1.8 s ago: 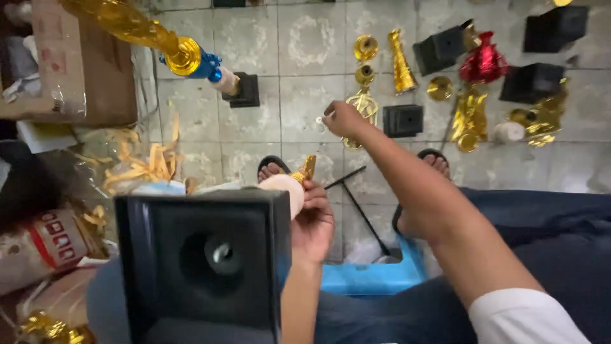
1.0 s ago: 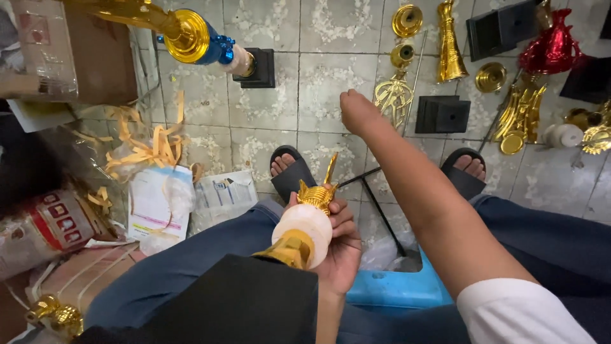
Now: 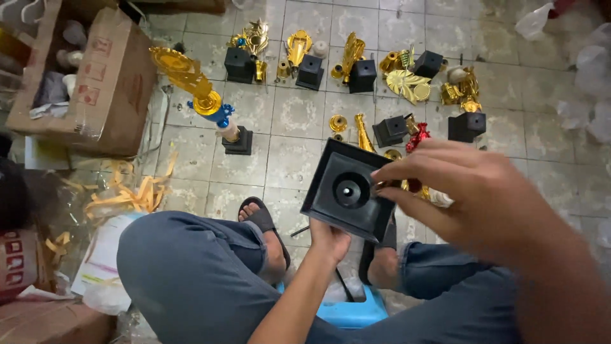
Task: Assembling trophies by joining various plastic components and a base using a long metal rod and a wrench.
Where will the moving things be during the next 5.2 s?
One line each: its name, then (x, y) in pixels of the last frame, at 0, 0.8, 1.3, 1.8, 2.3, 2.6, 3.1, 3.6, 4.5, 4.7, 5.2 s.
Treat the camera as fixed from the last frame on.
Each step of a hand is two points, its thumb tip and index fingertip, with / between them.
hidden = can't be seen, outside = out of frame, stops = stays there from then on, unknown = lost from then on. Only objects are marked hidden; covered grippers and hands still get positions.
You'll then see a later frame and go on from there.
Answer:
gold and white trophy with black base: (346, 189) (344, 196) (346, 213) (344, 200) (347, 200) (345, 202) (341, 201) stops
small metal washer: (379, 186) (352, 186) (355, 213) (354, 203) hidden hidden hidden hidden hidden hidden hidden
left hand: (320, 187)/(342, 182) (316, 193)/(333, 192) (320, 189)/(347, 186) (317, 192)/(343, 190) (317, 194)/(332, 190) (316, 192)/(333, 189) (316, 191)/(338, 185) (316, 192)/(338, 188) stops
right hand: (388, 202)/(379, 182) (369, 203)/(352, 186) (388, 198)/(365, 180) (374, 208)/(357, 195) (366, 202)/(356, 193) (367, 212)/(363, 197) (368, 243)/(348, 194) (370, 257)/(355, 198) (366, 252)/(352, 201) (366, 252)/(346, 199) (369, 248)/(350, 197)

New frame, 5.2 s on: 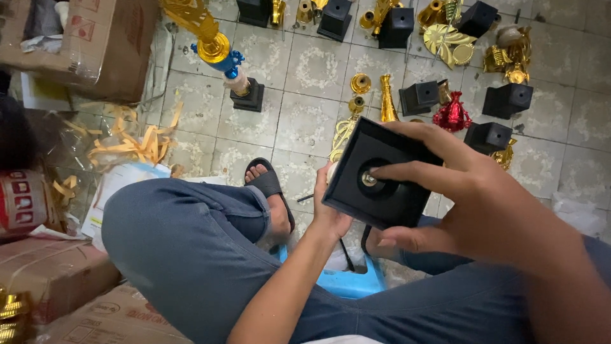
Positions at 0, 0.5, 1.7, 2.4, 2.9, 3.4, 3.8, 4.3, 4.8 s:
gold and white trophy with black base: (356, 176) (358, 180) (369, 184) (364, 183) stops
small metal nut: (368, 178) (376, 186) (394, 187) (385, 185) stops
right hand: (390, 240)/(375, 178) (393, 245)/(386, 191) (418, 199)/(401, 187) (411, 194)/(398, 182) (406, 200)/(392, 191) (409, 205)/(414, 207) (405, 207)/(405, 204) (406, 199)/(392, 194) (410, 199)/(392, 191)

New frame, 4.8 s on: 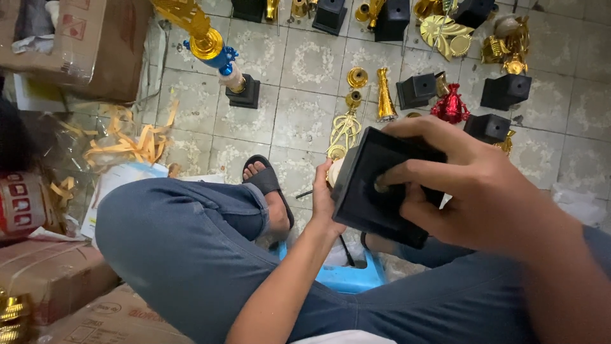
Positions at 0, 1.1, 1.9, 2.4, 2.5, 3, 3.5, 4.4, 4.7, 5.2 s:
gold and white trophy with black base: (360, 182) (360, 185) (360, 187) (361, 187) (362, 187) (363, 187) (364, 194) (374, 176) (368, 185) (363, 189)
small metal nut: (381, 183) (379, 189) (380, 191) (381, 193) (382, 193) (384, 192) (386, 202) (404, 183) (395, 192) (393, 197)
left hand: (331, 158)/(349, 159) (330, 158)/(348, 155) (331, 158)/(345, 155) (331, 160)/(346, 155) (331, 159)/(347, 155) (331, 158)/(348, 154) (336, 159)/(353, 161) (320, 157)/(337, 154) (324, 158)/(344, 154) (325, 158)/(346, 157)
right hand: (405, 191)/(387, 185) (407, 190)/(395, 190) (406, 192)/(384, 192) (407, 197)/(390, 194) (406, 200)/(390, 193) (413, 189)/(394, 192) (411, 203)/(389, 200) (429, 196)/(414, 183) (421, 197)/(402, 194) (416, 207)/(406, 202)

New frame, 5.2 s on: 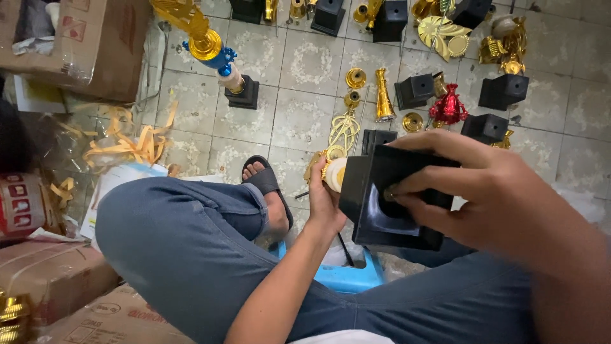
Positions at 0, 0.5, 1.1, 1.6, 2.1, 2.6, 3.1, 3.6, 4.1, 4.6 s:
gold and white trophy with black base: (361, 187) (357, 181) (357, 182) (361, 169) (359, 160) (360, 156) (365, 153) (397, 173) (298, 135) (325, 173)
black T-handle socket wrench: (344, 247) (344, 247) (344, 247) (344, 247) (344, 247) (344, 247) (344, 247) (344, 247) (344, 247) (322, 232)
small metal nut: (390, 194) (387, 185) (386, 188) (397, 168) (404, 166) (411, 163) (347, 150) (315, 144) (297, 140) (335, 172)
left hand: (324, 157)/(344, 156) (319, 156)/(340, 151) (318, 157)/(340, 155) (310, 157)/(329, 150) (306, 150)/(324, 151) (310, 148)/(321, 152) (295, 150)/(300, 145) (276, 110)/(291, 107) (284, 152)/(284, 167) (278, 141)/(277, 147)
right hand: (412, 204)/(402, 199) (396, 196)/(409, 195) (401, 198)/(398, 187) (404, 172)/(413, 170) (425, 171)/(410, 168) (420, 165)/(412, 170) (452, 157)/(452, 152) outside/(607, 193) (357, 195)/(354, 186) (350, 191)/(350, 188)

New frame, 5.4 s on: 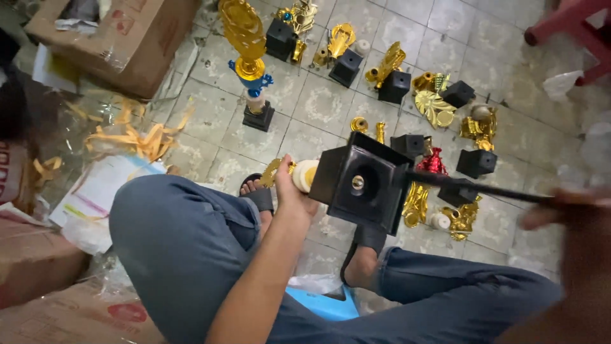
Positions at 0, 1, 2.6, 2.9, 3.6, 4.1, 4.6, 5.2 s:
gold and white trophy with black base: (334, 180) (342, 187) (334, 199) (365, 217) (343, 223) (338, 191) (340, 187) (334, 177)
black T-handle socket wrench: (506, 194) (530, 203) (571, 220) (588, 186) outside outside (601, 305) (560, 266)
small metal nut: (358, 183) hidden hidden hidden (342, 221) (353, 194) hidden hidden
left hand: (289, 155)/(317, 159) (297, 159)/(313, 167) (344, 165)/(330, 143) (395, 201)/(375, 161) (327, 166)/(331, 181) (296, 159)/(313, 163) (286, 159)/(303, 159) (272, 154)/(288, 152)
right hand: (589, 210)/(573, 199) (522, 209)/(503, 201) (588, 199)/(563, 199) (499, 189)/(486, 181) unknown

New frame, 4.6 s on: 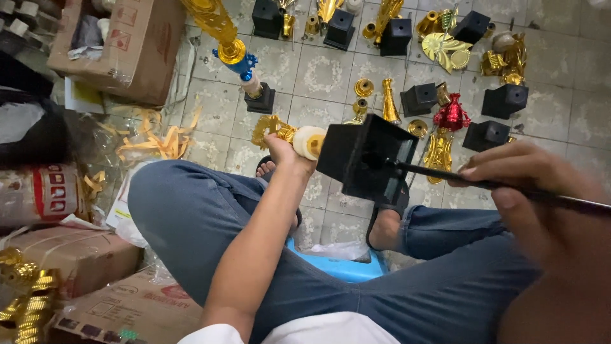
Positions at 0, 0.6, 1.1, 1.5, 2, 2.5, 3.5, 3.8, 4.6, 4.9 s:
gold and white trophy with black base: (334, 151) (326, 141) (326, 141) (322, 145) (284, 150) (264, 125) (340, 154) (381, 172) (370, 158) (365, 154)
black T-handle socket wrench: (496, 186) (490, 166) (501, 163) (534, 112) (342, 183) (336, 179) (318, 168) stops
left hand: (276, 131)/(293, 129) (261, 129)/(276, 124) (256, 132)/(277, 124) (259, 123)/(280, 123) (243, 90)/(272, 101) (225, 92)/(259, 91) (361, 162)/(355, 138) (393, 203)/(377, 193) (376, 197)/(376, 187) (376, 192)/(370, 183)
right hand: (495, 191)/(473, 175) (469, 163)/(458, 157) (456, 163)/(465, 150) (606, 136)/(547, 122) (347, 191)/(345, 191) (313, 164)/(312, 162) (345, 125)/(332, 124) (372, 121)/(382, 150) (370, 151)/(362, 120) (358, 156)/(367, 125)

